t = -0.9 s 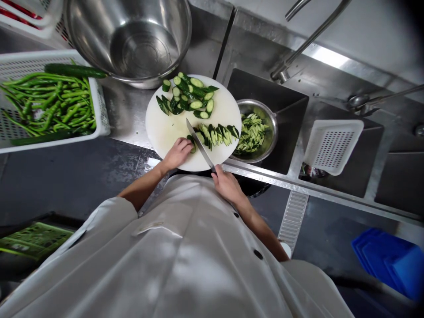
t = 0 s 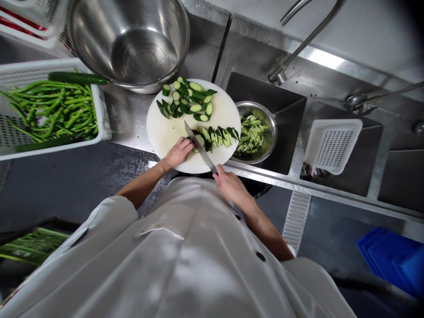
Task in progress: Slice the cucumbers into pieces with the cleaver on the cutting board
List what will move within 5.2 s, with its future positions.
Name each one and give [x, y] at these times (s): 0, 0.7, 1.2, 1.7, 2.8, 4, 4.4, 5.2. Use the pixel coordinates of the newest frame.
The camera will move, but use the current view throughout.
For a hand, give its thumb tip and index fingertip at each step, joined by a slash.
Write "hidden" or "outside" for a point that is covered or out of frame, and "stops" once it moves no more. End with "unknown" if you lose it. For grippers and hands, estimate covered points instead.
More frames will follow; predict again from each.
steel cleaver: [201, 149] [197, 148] [198, 144] [195, 157] [209, 150] [199, 145] [203, 147] [205, 136]
left hand: [190, 148]/[195, 147] [190, 148]/[194, 149] [188, 146]/[192, 147] [208, 124]/[210, 115] [191, 143]/[196, 139] [189, 142]/[193, 144] [189, 142]/[192, 144] [191, 147]/[196, 146]
right hand: [214, 176]/[214, 172] [211, 174]/[211, 171] [213, 171]/[213, 165] [214, 179]/[212, 176] [221, 175]/[220, 169] [215, 174]/[216, 170] [215, 173]/[215, 169] [217, 167]/[217, 161]

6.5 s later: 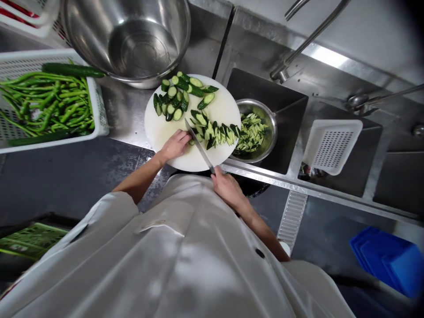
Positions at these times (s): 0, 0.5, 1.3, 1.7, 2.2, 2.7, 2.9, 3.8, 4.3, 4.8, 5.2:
steel cleaver: [200, 148] [201, 148] [196, 146] [200, 161] [201, 152] [196, 150] [197, 148] [194, 148] [190, 146] [195, 150] [201, 150]
cucumber piece: hidden hidden hidden [178, 112] [182, 136] [184, 139] [184, 139] [182, 139] [181, 139] hidden hidden
cucumber piece: hidden hidden hidden hidden [167, 117] [167, 117] [167, 117] [167, 117] [167, 117] [169, 117] [185, 145]
left hand: [186, 143]/[191, 141] [186, 141]/[190, 141] [184, 141]/[189, 143] [185, 117]/[180, 110] [183, 138]/[179, 136] [180, 142]/[185, 140] [179, 142]/[185, 140] [178, 140]/[183, 141] [179, 140]/[183, 142] [173, 120]/[167, 117] [181, 148]/[187, 144]
right hand: [214, 177]/[214, 173] [211, 176]/[211, 172] [208, 173]/[209, 169] [218, 184]/[216, 183] [214, 179]/[213, 175] [211, 178]/[211, 175] [209, 176]/[209, 172] [206, 176]/[207, 171] [205, 173]/[206, 168] [209, 177]/[209, 173] [213, 177]/[214, 173]

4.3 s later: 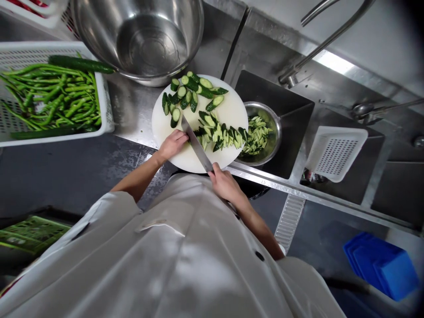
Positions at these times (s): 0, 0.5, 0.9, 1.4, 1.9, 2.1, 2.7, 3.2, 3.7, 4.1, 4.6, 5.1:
steel cleaver: [197, 147] [201, 151] [207, 151] [199, 151] [198, 152] [202, 154] [200, 152] [203, 156] [206, 150] [204, 151] [201, 150] [200, 151]
cucumber piece: [176, 117] [176, 116] [192, 145] [191, 146] [190, 145] [190, 146] [189, 146] hidden hidden hidden hidden hidden
cucumber piece: hidden hidden hidden hidden hidden hidden hidden hidden [179, 135] [191, 144] stops
left hand: [185, 140]/[188, 142] [180, 119]/[174, 116] [187, 148]/[194, 145] [187, 146]/[193, 146] [186, 146]/[191, 147] [186, 145]/[190, 147] [186, 145]/[191, 147] [178, 126]/[178, 123] [181, 131]/[179, 127] [187, 147]/[193, 146] stops
right hand: [211, 175]/[212, 170] [215, 179]/[214, 175] [219, 180]/[219, 175] [215, 181]/[215, 176] [213, 182]/[213, 177] [213, 182]/[213, 177] [212, 181]/[213, 175] [218, 185]/[216, 182] [218, 177]/[218, 173] [217, 181]/[218, 176] [212, 180]/[213, 175] [211, 180]/[212, 176]

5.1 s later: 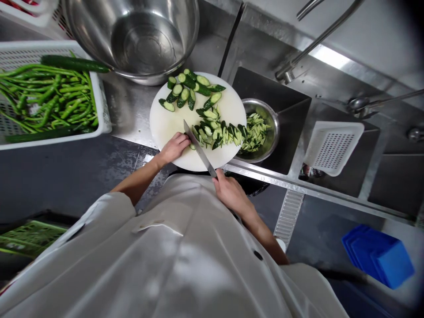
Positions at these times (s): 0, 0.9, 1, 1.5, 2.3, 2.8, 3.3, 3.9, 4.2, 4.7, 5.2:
steel cleaver: [199, 149] [200, 145] [207, 147] [202, 147] [198, 149] [196, 150] [192, 146] [202, 153] [193, 162] [202, 144] [199, 145]
cucumber piece: [167, 105] [167, 105] [167, 105] [179, 133] [188, 144] [187, 144] [184, 143] hidden hidden hidden hidden
cucumber piece: hidden hidden hidden [213, 99] [213, 99] [213, 99] [213, 99] [213, 99] [216, 93] [189, 94] [186, 141]
left hand: [187, 145]/[192, 145] [183, 138]/[185, 138] [178, 124]/[177, 121] [186, 139]/[181, 129] [185, 146]/[189, 144] [184, 146]/[188, 145] [184, 145]/[188, 145] [171, 114]/[171, 114] [219, 103]/[214, 94] [192, 103]/[193, 93] [181, 143]/[187, 141]
right hand: [211, 178]/[212, 173] [214, 175]/[214, 172] [219, 180]/[218, 177] [214, 174]/[213, 170] [211, 176]/[211, 172] [210, 176]/[211, 172] [209, 176]/[210, 170] [220, 181]/[218, 179] [212, 183]/[212, 182] [214, 168]/[213, 165] [216, 174]/[216, 170]

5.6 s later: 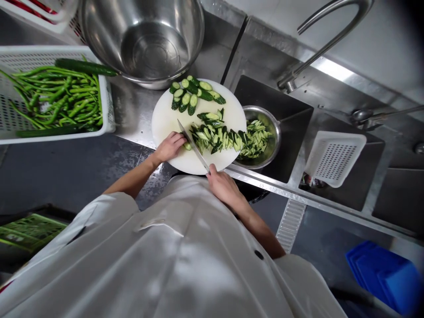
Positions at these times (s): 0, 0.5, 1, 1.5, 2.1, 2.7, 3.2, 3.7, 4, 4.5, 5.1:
steel cleaver: [195, 148] [191, 146] [194, 149] [195, 149] [192, 147] [188, 163] [201, 155] [198, 153] [191, 148] [190, 149] [187, 148]
cucumber piece: hidden hidden hidden hidden hidden [186, 95] [175, 96] [184, 145] stops
left hand: [182, 144]/[188, 143] [182, 144]/[188, 144] [181, 143]/[186, 144] [182, 143]/[186, 145] [182, 143]/[186, 145] [194, 104]/[186, 97] [180, 109]/[176, 101] [178, 146]/[185, 143] stops
right hand: [209, 176]/[209, 173] [207, 177]/[208, 173] [206, 177]/[208, 173] [206, 177]/[208, 173] [204, 174]/[206, 169] [210, 186]/[209, 184] [214, 181]/[213, 177] [212, 183]/[213, 177] [208, 178]/[209, 174] [205, 177]/[206, 172] [204, 176]/[204, 172]

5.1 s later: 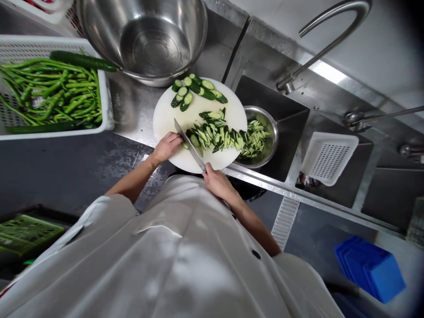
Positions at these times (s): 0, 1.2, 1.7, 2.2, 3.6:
steel cleaver: [190, 147] [192, 160] [211, 163] [202, 148] [190, 153]
cucumber piece: hidden hidden hidden [188, 141] [180, 147]
right hand: [206, 176]/[207, 172] [213, 187]/[208, 179] [215, 167]/[207, 170] [213, 176]/[210, 171] [205, 178]/[206, 174]

